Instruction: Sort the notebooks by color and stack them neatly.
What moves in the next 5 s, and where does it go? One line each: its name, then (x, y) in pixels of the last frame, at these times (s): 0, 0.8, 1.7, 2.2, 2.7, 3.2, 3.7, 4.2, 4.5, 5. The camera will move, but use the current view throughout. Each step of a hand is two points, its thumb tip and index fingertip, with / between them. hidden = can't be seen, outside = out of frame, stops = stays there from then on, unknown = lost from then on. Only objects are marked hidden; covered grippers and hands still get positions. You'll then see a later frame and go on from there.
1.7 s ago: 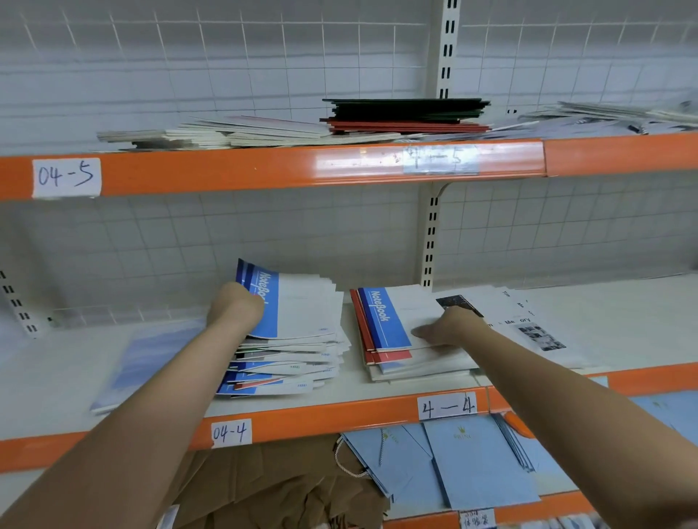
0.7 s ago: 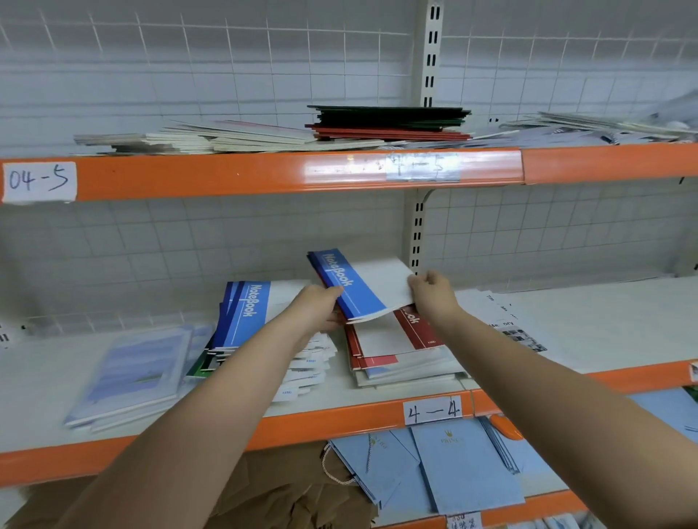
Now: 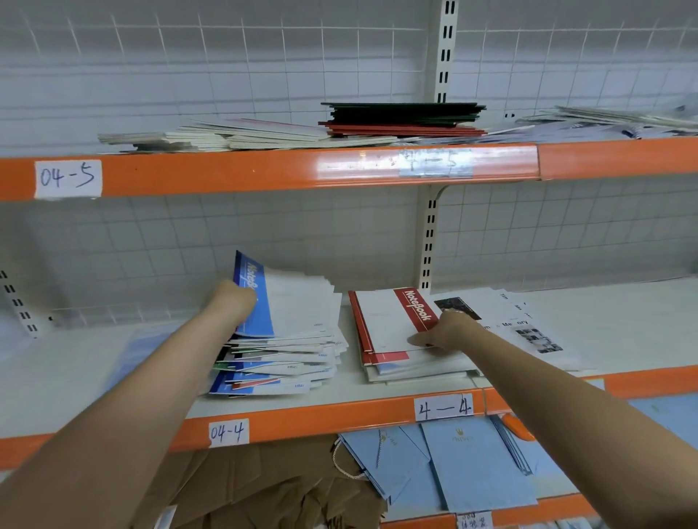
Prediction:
dark red and white notebook: (395, 319) (407, 311) (293, 301) (306, 334) stops
pink-red and white notebook: hidden (393, 325) (393, 325) (403, 313) (375, 269) (291, 283) (287, 303) stops
pink-red and white notebook: hidden hidden hidden hidden (399, 321) (399, 321) (399, 321) (399, 321) (399, 321) (392, 306)
left hand: (244, 297)/(249, 302) (273, 302)/(265, 294) (254, 300)/(248, 301) (251, 309)/(236, 295) (341, 278)/(344, 285) (251, 289)/(260, 284) (255, 304)/(242, 310) (259, 304)/(241, 298) (269, 301)/(249, 298) (268, 300)/(262, 295)
right hand: (406, 340)/(434, 333) (452, 314)/(454, 321) (405, 336)/(446, 329) (444, 318)/(442, 325) (418, 278)/(413, 281) (408, 337)/(441, 330) (421, 340)/(439, 335) (436, 332)/(446, 322) (409, 341)/(436, 326) (431, 316)/(420, 314)

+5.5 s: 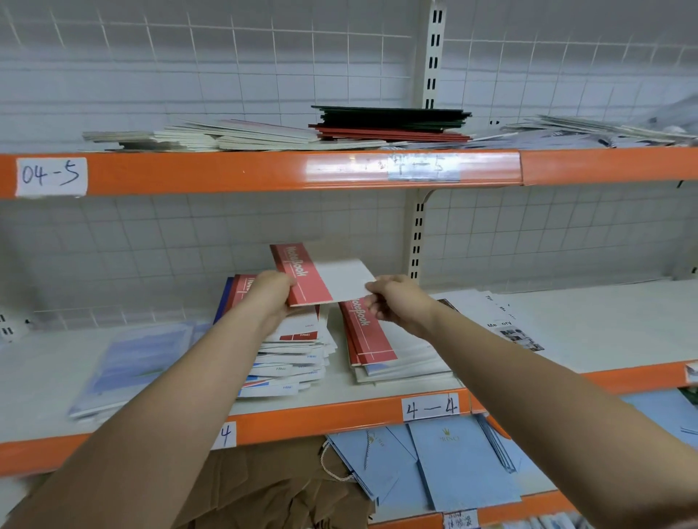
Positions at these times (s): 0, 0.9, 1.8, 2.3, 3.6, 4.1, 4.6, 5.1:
pink-red and white notebook: (323, 273) (274, 306) (265, 319) (265, 319) hidden hidden hidden hidden
pink-red and white notebook: (390, 337) (390, 337) (357, 275) (275, 287) (260, 303) hidden hidden hidden
pink-red and white notebook: hidden hidden (392, 332) (392, 332) (344, 276) (274, 305) (281, 304) (281, 304)
pink-red and white notebook: hidden hidden hidden hidden (389, 331) (389, 331) (387, 307) (370, 281)
left hand: (296, 280)/(303, 278) (239, 309)/(224, 299) (345, 291)/(347, 286) (245, 297)/(253, 292) (315, 287)/(317, 277) (247, 308)/(233, 291) (307, 286)/(309, 282) (339, 296)/(343, 285)
right hand: (368, 286)/(367, 290) (407, 337)/(427, 333) (409, 284)/(402, 287) (397, 343)/(424, 328) (405, 301)/(410, 306) (386, 347)/(419, 317) (428, 299)/(421, 310) (414, 281)/(409, 294)

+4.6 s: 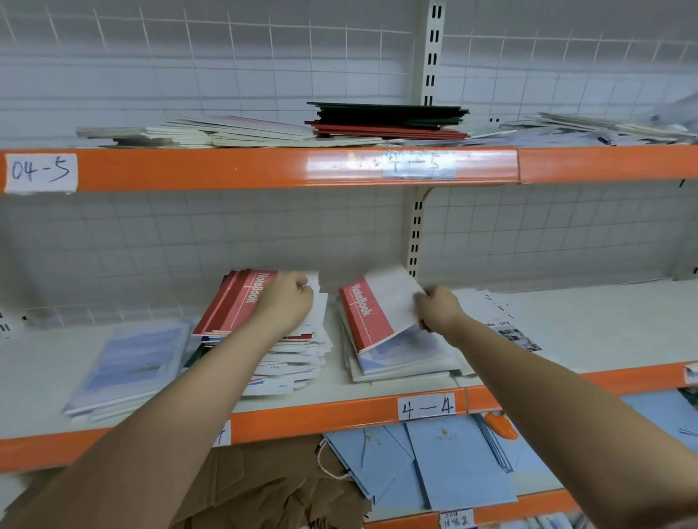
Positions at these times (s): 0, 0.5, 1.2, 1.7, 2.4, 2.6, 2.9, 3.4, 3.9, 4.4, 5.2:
pink-red and white notebook: (277, 302) (277, 302) (333, 326) (299, 317) (309, 312) hidden hidden hidden hidden hidden hidden
pink-red and white notebook: (383, 307) (365, 280) (296, 286) (270, 282) (268, 296) (256, 294) (262, 293) stops
lavender sky-print notebook: (404, 350) (404, 350) (404, 350) (404, 350) (404, 350) (374, 330) (384, 331) (387, 330) (377, 278) (275, 264) (102, 346)
left hand: (303, 285)/(305, 280) (335, 294)/(339, 284) (272, 284)/(268, 278) (229, 287)/(238, 284) (309, 355)/(300, 299) (306, 336)/(291, 297) (309, 327)/(291, 296) (269, 278)/(257, 272) (314, 280)/(302, 273) (258, 272)/(258, 268) (84, 363)/(84, 363)
right hand: (425, 298)/(418, 309) (411, 280)/(406, 293) (360, 323)/(365, 340) (343, 300)/(329, 297) (381, 310)/(377, 305) (411, 325)/(415, 326) (409, 341)/(431, 339) (393, 352)/(420, 345) (412, 282)/(414, 286) (397, 295)/(399, 302) (391, 346)/(424, 330)

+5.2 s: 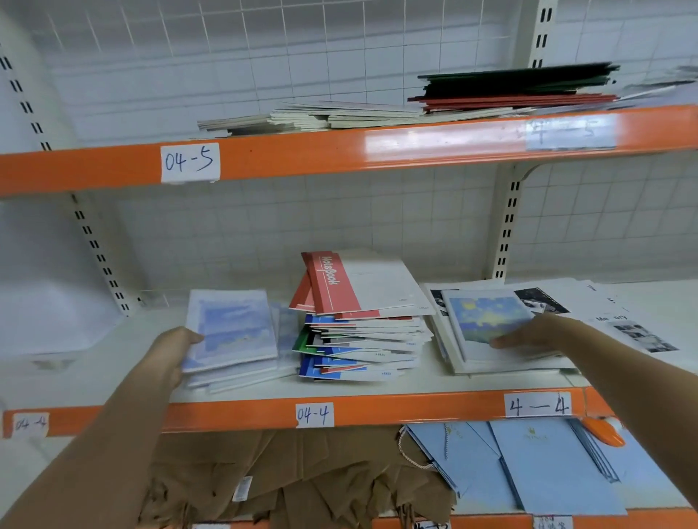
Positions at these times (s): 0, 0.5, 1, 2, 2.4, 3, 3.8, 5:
lavender sky-print notebook: (230, 327) (254, 346) (254, 346) (254, 346) hidden hidden hidden hidden
starry landscape notebook: (492, 323) (489, 308) (466, 259) (228, 300) (253, 332) stops
white Time Memory notebook: hidden (516, 340) (516, 340) (516, 340) (496, 319) (542, 311) (619, 320) (609, 323)
lavender One Day notebook: hidden hidden hidden hidden hidden (442, 327) (442, 327) (459, 317)
left hand: (200, 341)/(197, 341) (240, 295)/(225, 296) (454, 266)/(445, 267) (201, 317)/(209, 315) (225, 348)/(207, 346) (351, 246)/(351, 250) (383, 282)/(364, 274) (371, 289)/(322, 273)
right hand: (490, 338)/(523, 323) (520, 310)/(531, 307) (501, 274)/(503, 266) (500, 349)/(536, 342) (530, 341)/(536, 335) (576, 306)/(571, 308) (672, 317)/(673, 297) (515, 324)/(510, 323)

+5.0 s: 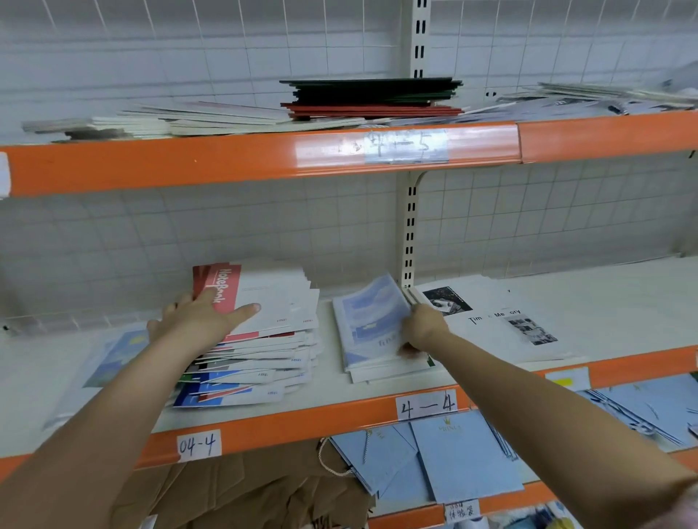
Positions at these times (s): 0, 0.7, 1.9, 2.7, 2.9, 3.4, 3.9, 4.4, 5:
lavender One Day notebook: (373, 320) (365, 273) (127, 352) (105, 376) (105, 376) (105, 376) hidden hidden hidden
lavender picture notebook: hidden (378, 345) (374, 325) (328, 257) (310, 258) (52, 309) (102, 360) (80, 372) (80, 372)
green and white notebook: hidden hidden hidden (377, 335) (377, 335) (377, 335) (377, 335) (377, 335) (377, 296)
left hand: (257, 303)/(212, 288) (346, 298)/(350, 286) (81, 378)/(85, 369) (322, 258)/(327, 264) (301, 270)/(298, 262) (71, 317)/(79, 311) (110, 367)/(105, 367) (124, 327)/(123, 316) (242, 273)/(251, 276)
right hand: (411, 327)/(408, 325) (403, 277)/(396, 284) (412, 334)/(417, 337) (390, 261)/(381, 268) (376, 261)/(367, 267) (372, 324)/(391, 323) (360, 365)/(410, 341) (372, 363)/(436, 334) (416, 295)/(411, 287)

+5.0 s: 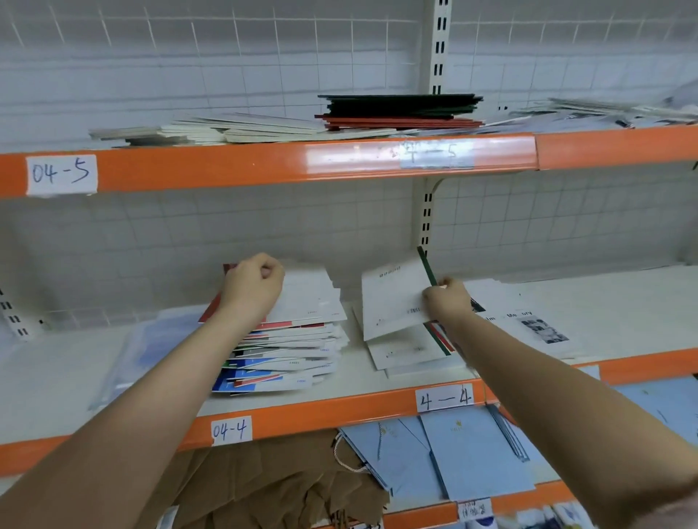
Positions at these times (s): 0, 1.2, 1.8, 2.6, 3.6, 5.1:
green and white notebook: (397, 294) (295, 285) (321, 256) (284, 290) (305, 259) (305, 259)
green and white notebook: (404, 347) (404, 347) (404, 347) (404, 347) (390, 291) (292, 285)
green and white notebook: hidden hidden hidden hidden (411, 347) (393, 312)
left hand: (275, 269)/(283, 272) (260, 275)/(260, 261) (283, 272)/(283, 268) (272, 291)/(267, 279) (325, 272)/(329, 272) (262, 288)/(216, 276)
right hand: (434, 294)/(430, 286) (357, 274)/(359, 259) (333, 276)/(337, 265) (395, 329)/(404, 327) (402, 288)/(395, 291) (412, 300)/(407, 294)

